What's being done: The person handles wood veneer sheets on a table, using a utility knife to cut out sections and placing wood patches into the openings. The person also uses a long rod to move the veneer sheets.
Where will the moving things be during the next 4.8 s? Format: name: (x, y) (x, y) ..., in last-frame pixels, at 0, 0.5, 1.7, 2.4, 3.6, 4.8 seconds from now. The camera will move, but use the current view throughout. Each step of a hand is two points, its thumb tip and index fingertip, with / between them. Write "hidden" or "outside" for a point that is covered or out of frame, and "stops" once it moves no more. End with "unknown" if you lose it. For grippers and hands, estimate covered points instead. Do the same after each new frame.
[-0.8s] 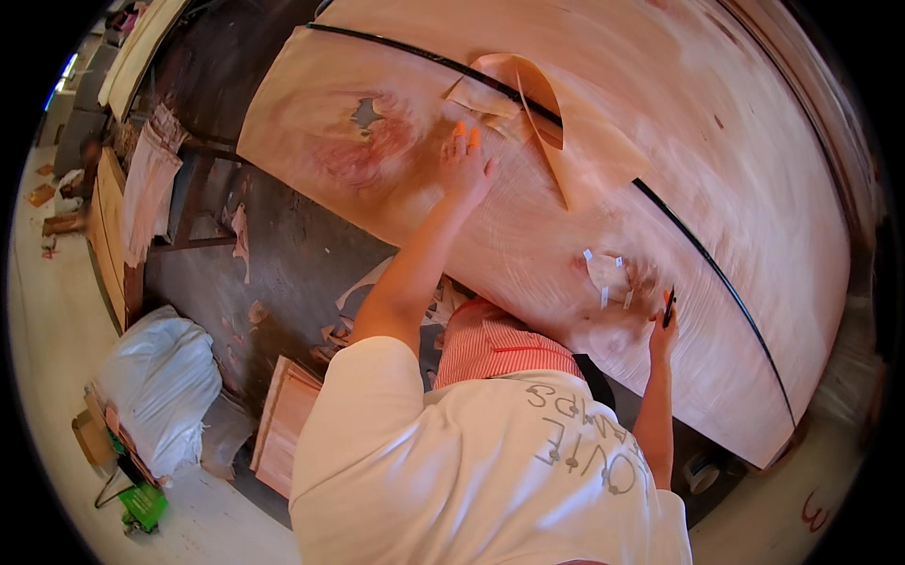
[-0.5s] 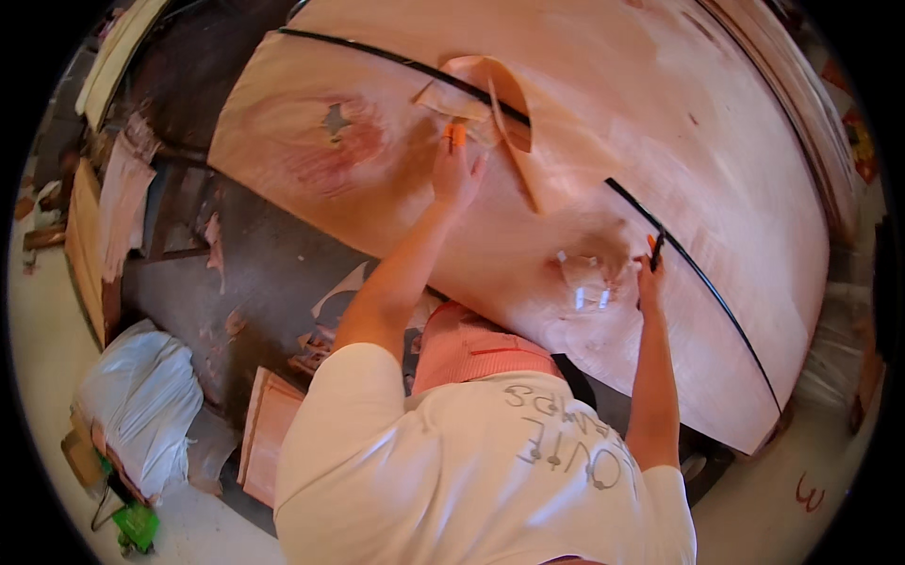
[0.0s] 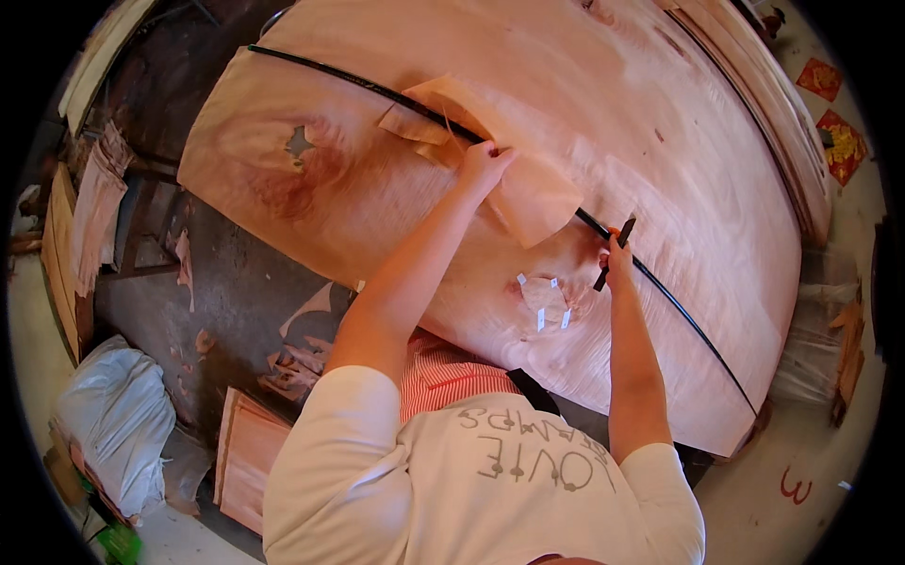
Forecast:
thin veneer offcut with cutouts: (495, 162) (444, 199) (360, 225) (289, 346) (293, 137) (281, 143)
long black rod: (566, 202) (516, 256) (646, 126) stops
black utility knife: (614, 253) (584, 314) (471, 292) (379, 382) (348, 227) (353, 236)
left hand: (518, 153)/(512, 158) (401, 209)/(403, 198) (341, 251)/(345, 251) (234, 327)/(249, 322) (268, 139)/(270, 151) (224, 125)/(216, 130)
right hand: (613, 233)/(610, 229) (586, 297)/(585, 290) (443, 302)/(452, 285) (342, 377)/(348, 372) (339, 210)/(339, 221) (341, 221)/(344, 232)

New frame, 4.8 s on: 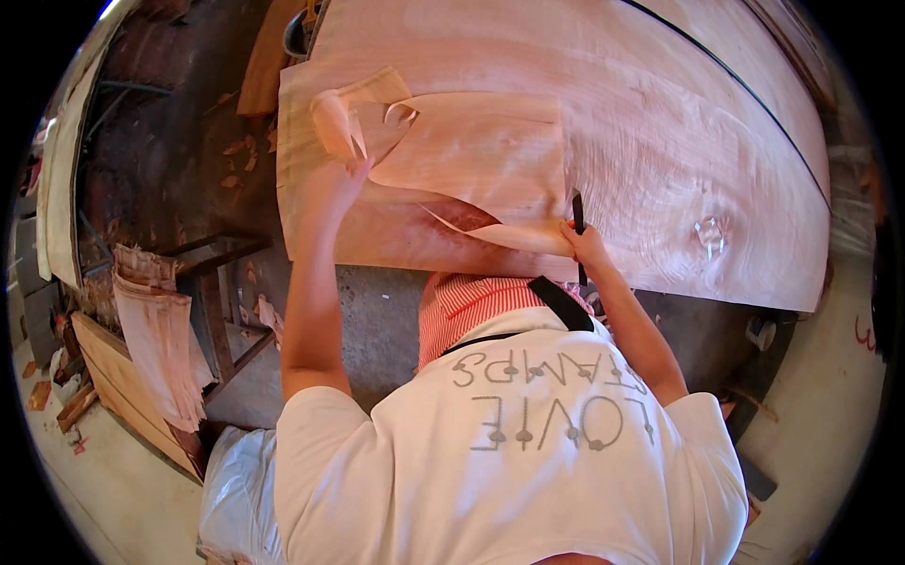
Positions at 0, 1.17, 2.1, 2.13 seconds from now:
thin veneer offcut with cutouts: (452, 162) (449, 160) (425, 159) (426, 158)
black utility knife: (580, 236) (537, 187) (461, 165) (459, 164)
left hand: (366, 164)/(344, 175) (368, 136)/(385, 122) (429, 153)/(421, 128) (429, 154)/(422, 129)
right hand: (561, 225)/(564, 234) (522, 174)/(515, 184) (472, 183)/(471, 182) (471, 183)/(471, 181)

